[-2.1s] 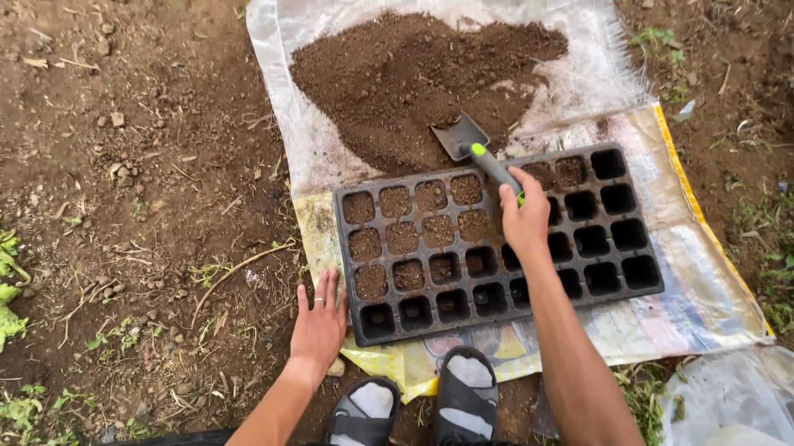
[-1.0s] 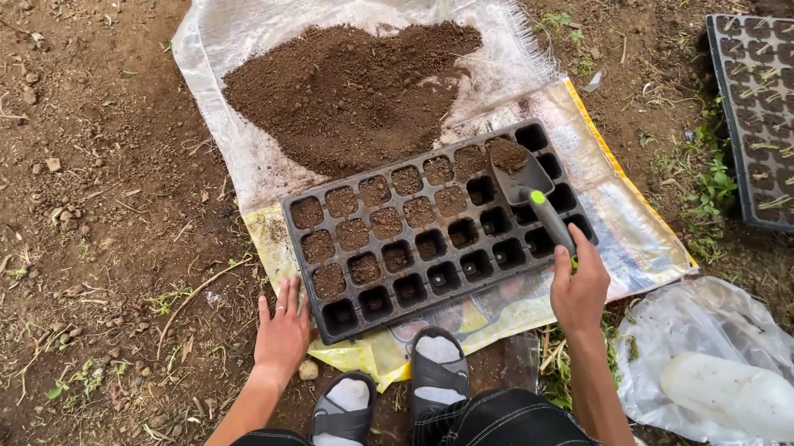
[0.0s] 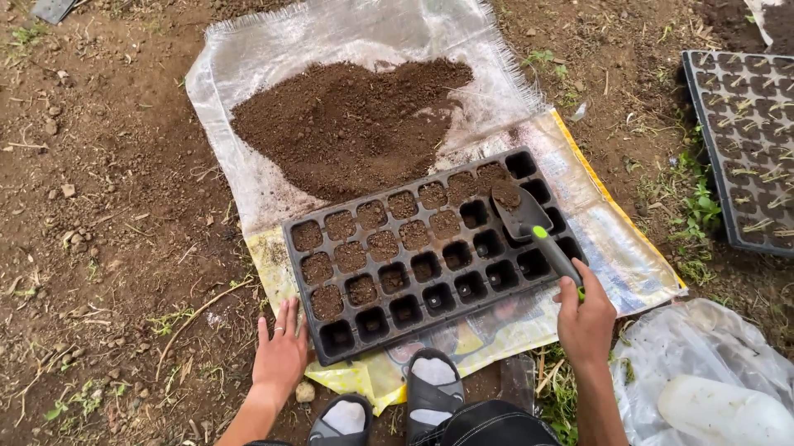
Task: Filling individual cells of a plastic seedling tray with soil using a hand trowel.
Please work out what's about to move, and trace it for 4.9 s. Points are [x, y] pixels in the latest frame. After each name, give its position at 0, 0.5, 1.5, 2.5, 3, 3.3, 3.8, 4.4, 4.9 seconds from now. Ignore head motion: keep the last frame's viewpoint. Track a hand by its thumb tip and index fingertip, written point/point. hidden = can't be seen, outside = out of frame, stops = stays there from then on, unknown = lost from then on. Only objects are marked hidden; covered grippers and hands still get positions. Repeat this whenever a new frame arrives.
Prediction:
gray hand trowel with green accents: [540, 232] [568, 215] [495, 175] [382, 181] [363, 169] [365, 168] [367, 163] [371, 134] [416, 185]
left hand: [296, 349]/[307, 316] [295, 348]/[307, 315] [304, 359]/[309, 313] [310, 354]/[308, 310] [312, 351]/[308, 310] [309, 353]/[308, 311] [310, 354]/[308, 310] [306, 356]/[307, 311] [301, 350]/[307, 312]
right hand: [567, 279]/[577, 259] [602, 255]/[607, 241] [536, 214]/[536, 201] [401, 221]/[406, 204] [375, 208]/[381, 182] [374, 208]/[383, 182] [381, 201]/[388, 175] [388, 168]/[393, 145] [437, 233]/[441, 202]

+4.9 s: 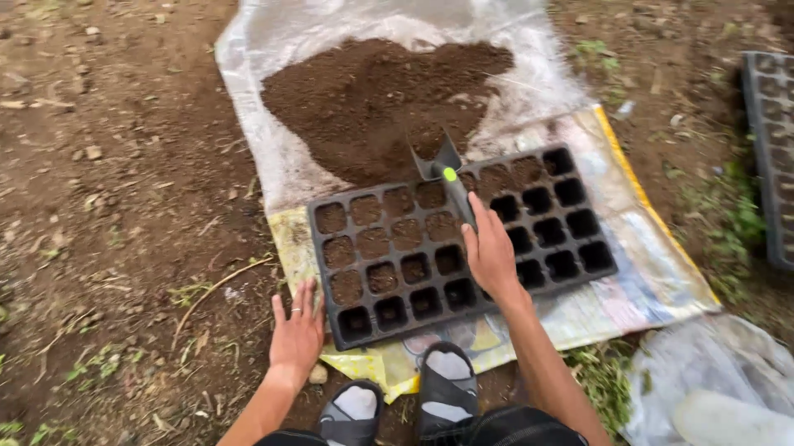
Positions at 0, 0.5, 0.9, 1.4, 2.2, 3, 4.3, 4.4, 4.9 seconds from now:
gray hand trowel with green accents: [449, 175] [588, 220] [607, 210] [616, 200] [617, 203] [611, 205] [610, 207] [606, 204] [596, 217]
right hand: [466, 226]/[474, 194] [603, 275]/[612, 244] [628, 252]/[625, 227] [647, 230]/[642, 213] [643, 240]/[644, 220] [640, 245]/[640, 221] [640, 247]/[643, 222] [634, 244]/[638, 221] [620, 265]/[622, 238]

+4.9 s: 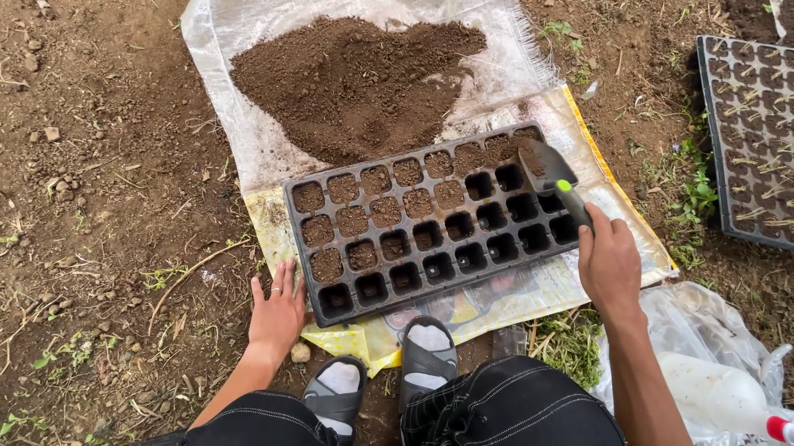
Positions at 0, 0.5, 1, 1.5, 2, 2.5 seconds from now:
gray hand trowel with green accents: [563, 186] [553, 221] [547, 226] [553, 150] [549, 208] [506, 184]
left hand: [309, 313]/[303, 279] [310, 314]/[302, 277] [307, 313]/[303, 279] [293, 315]/[303, 277] stops
right hand: [585, 230]/[587, 205] [585, 267]/[586, 243] [568, 281]/[586, 265] [570, 182]/[578, 165] [579, 239]/[575, 213] [533, 212]/[534, 191]

